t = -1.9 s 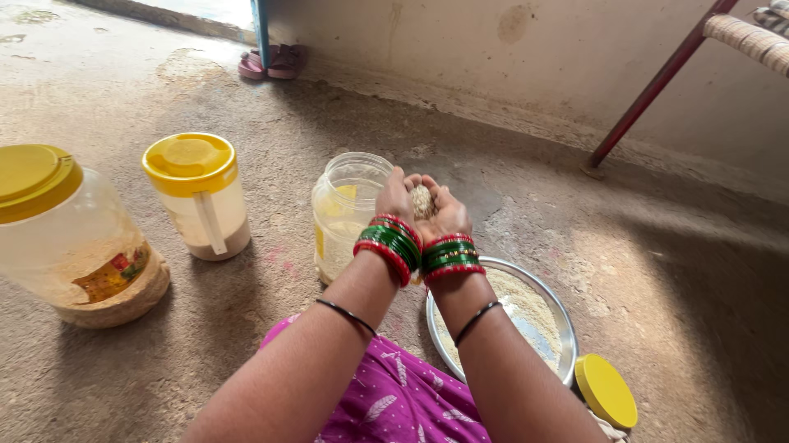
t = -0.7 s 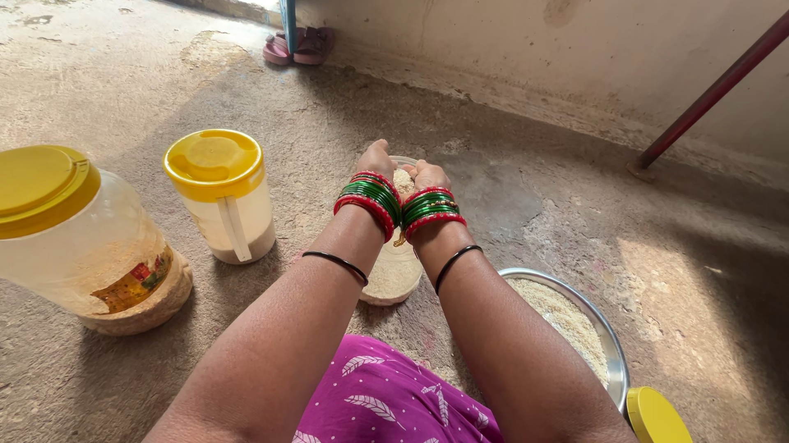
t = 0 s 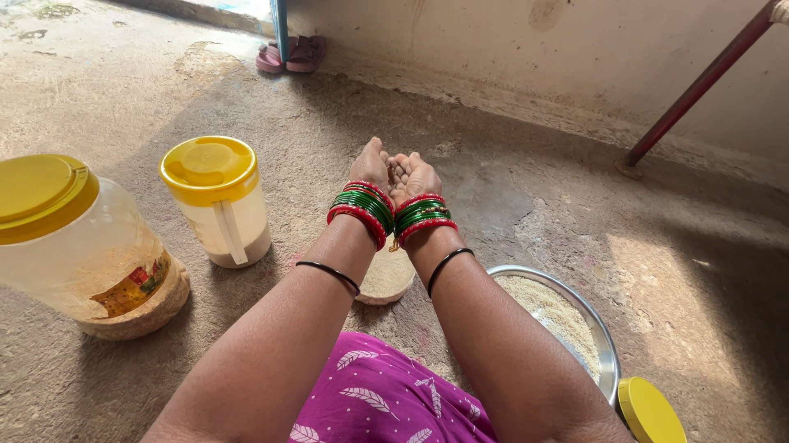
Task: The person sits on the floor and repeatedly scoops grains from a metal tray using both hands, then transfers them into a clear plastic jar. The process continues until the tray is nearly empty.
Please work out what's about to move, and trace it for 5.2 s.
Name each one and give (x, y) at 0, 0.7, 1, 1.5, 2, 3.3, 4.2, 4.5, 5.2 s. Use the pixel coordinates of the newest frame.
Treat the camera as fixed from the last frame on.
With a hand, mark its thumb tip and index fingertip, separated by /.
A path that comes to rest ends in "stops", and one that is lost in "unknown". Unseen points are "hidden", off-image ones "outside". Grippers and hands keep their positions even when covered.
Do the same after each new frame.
handful of rice grains: hidden hidden hidden hidden hidden (542, 351) (516, 269) (465, 205) (395, 183)
left hand: (375, 138)/(388, 154) (493, 215)/(508, 232) (534, 291)/(547, 307) (534, 316)/(542, 335) (533, 309)/(523, 300) (537, 330)/(547, 331) (502, 248)/(517, 248) (450, 184)/(463, 183) (377, 162)/(390, 159)
right hand: (418, 155)/(398, 156) (531, 239)/(507, 226) (570, 318)/(547, 307) (560, 333)/(542, 328) (538, 309)/(536, 301) (566, 343)/(553, 332) (545, 261)/(529, 249) (493, 193)/(479, 180) (420, 168)/(403, 159)

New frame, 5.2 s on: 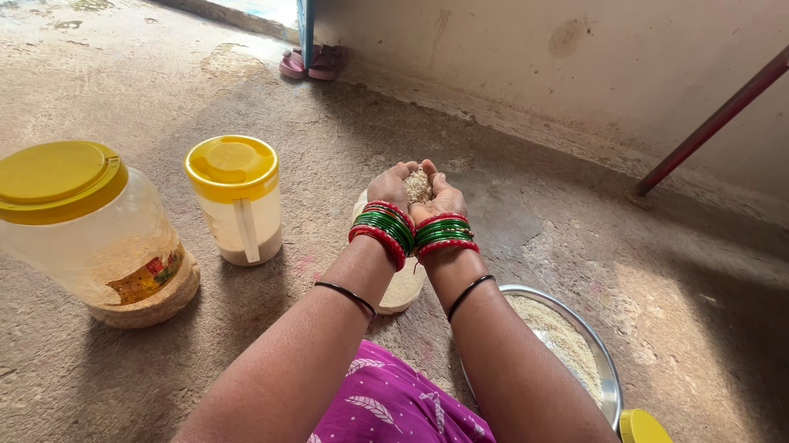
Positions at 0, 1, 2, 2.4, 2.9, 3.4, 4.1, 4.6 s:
handful of rice grains: hidden hidden hidden hidden (537, 406) (559, 395) (568, 354) (540, 340)
left hand: (402, 165)/(415, 163) (407, 153)/(410, 172) (565, 356)/(562, 354) (568, 377)/(537, 367) (540, 365)/(524, 379) (551, 369)/(562, 374) (555, 329)/(571, 332) (527, 313)/(540, 315)
right hand: (444, 175)/(428, 164) (439, 167)/(419, 189) (589, 357)/(565, 353) (587, 395)/(578, 402) (558, 394)/(542, 390) (589, 387)/(571, 374) (605, 355)/(585, 335) (573, 334)/(554, 316)

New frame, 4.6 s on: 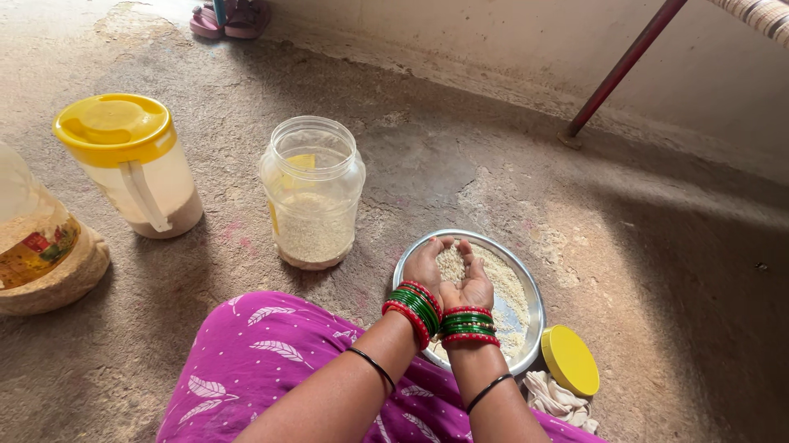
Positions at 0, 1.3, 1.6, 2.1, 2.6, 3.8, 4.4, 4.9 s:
handful of rice grains: (451, 265) (331, 104) (323, 108) (325, 133) (323, 137) hidden hidden hidden
left hand: (436, 240)/(449, 241) (303, 70)/(320, 71) (299, 81)/(316, 80) (300, 106)/(319, 108) (299, 103)/(308, 106) (299, 108)/(317, 108) (430, 212)/(444, 219) (461, 274)/(473, 286)
right hand: (481, 256)/(464, 243) (367, 89)/(344, 78) (357, 94)/(337, 85) (351, 117)/(338, 113) (338, 121)/(333, 113) (336, 119)/(327, 111) (451, 220)/(445, 215) (488, 296)/(477, 289)

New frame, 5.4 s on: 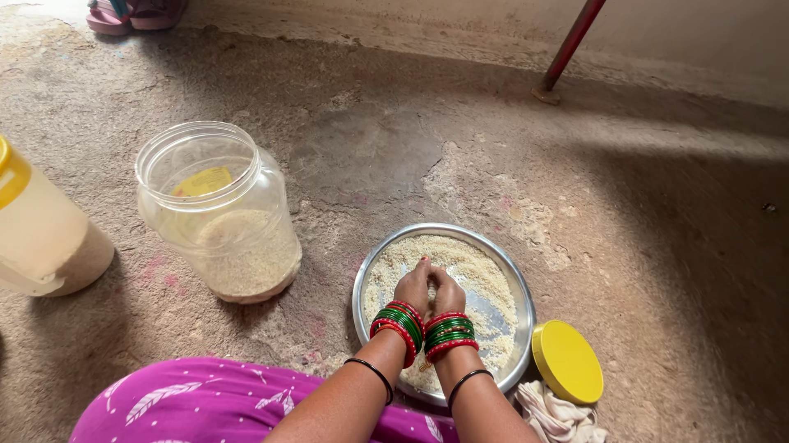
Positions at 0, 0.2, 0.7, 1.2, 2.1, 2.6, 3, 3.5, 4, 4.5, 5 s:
handful of rice grains: hidden hidden hidden hidden (434, 350) (442, 338) (444, 322) (440, 307) (382, 264) (278, 197) (186, 147)
left hand: (423, 257)/(436, 273) (425, 253)/(427, 261) (415, 269)/(409, 262) (422, 310)/(414, 309) (427, 323)/(433, 324) (430, 315)/(446, 315) (429, 297)/(444, 293) (423, 280)/(439, 275) (363, 232)/(378, 228) (250, 160)/(264, 154) (155, 117)/(164, 107)
right hand: (438, 269)/(427, 271) (433, 263)/(425, 261) (419, 272)/(415, 265) (422, 316)/(417, 309) (448, 334)/(441, 324) (465, 321)/(451, 310) (468, 305)/(452, 293) (459, 289)/(448, 276) (404, 244)/(388, 233) (298, 171)/(272, 159) (197, 120)/(171, 109)

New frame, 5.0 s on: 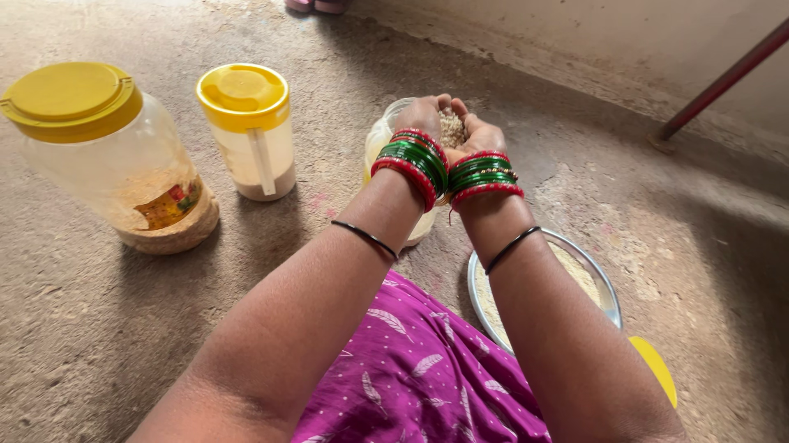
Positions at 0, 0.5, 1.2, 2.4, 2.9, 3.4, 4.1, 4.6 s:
handful of rice grains: (451, 127) (438, 106) (437, 124) hidden hidden hidden hidden hidden
left hand: (438, 102)/(447, 97) (420, 79)/(432, 77) (421, 86)/(436, 99) (427, 116)/(430, 131) (532, 174)/(532, 191) (591, 282)/(592, 302) (562, 273)/(553, 270) (560, 260)/(547, 242)
right hand: (469, 111)/(459, 101) (449, 89)/(441, 79) (448, 102)/(431, 97) (454, 85)/(437, 98) (544, 162)/(522, 156) (599, 294)/(575, 284) (593, 290)/(584, 284) (588, 274)/(599, 269)

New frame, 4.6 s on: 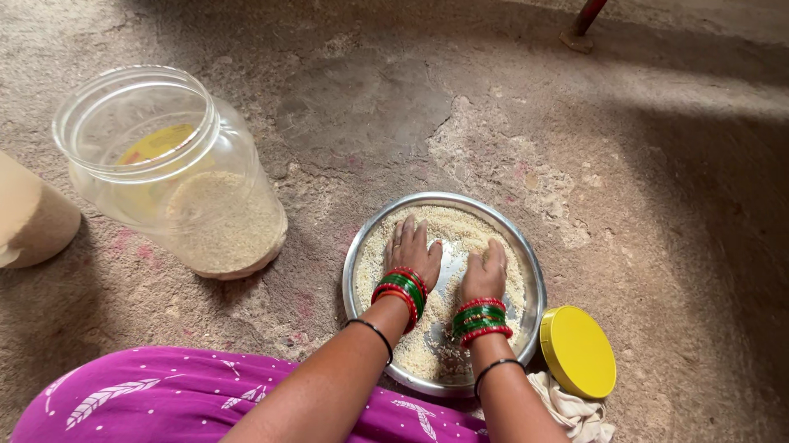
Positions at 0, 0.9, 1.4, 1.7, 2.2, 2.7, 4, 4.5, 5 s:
handful of rice grains: hidden hidden hidden (425, 334) (430, 335) (438, 331) (143, 83) (113, 96) hidden
left hand: (436, 243)/(422, 220) (419, 315)/(422, 294) (421, 329)/(419, 316) (420, 316)/(431, 307) (419, 312)/(435, 309) (418, 300)/(442, 301) (72, 40)/(117, 40) (34, 56)/(91, 59) (28, 42)/(106, 90)
right hand: (477, 251)/(494, 239) (429, 310)/(428, 292) (433, 327)/(428, 315) (434, 318)/(424, 305) (451, 318)/(443, 302) (463, 315)/(445, 295) (146, 39)/(135, 33) (118, 65)/(112, 58) (112, 48)/(132, 116)

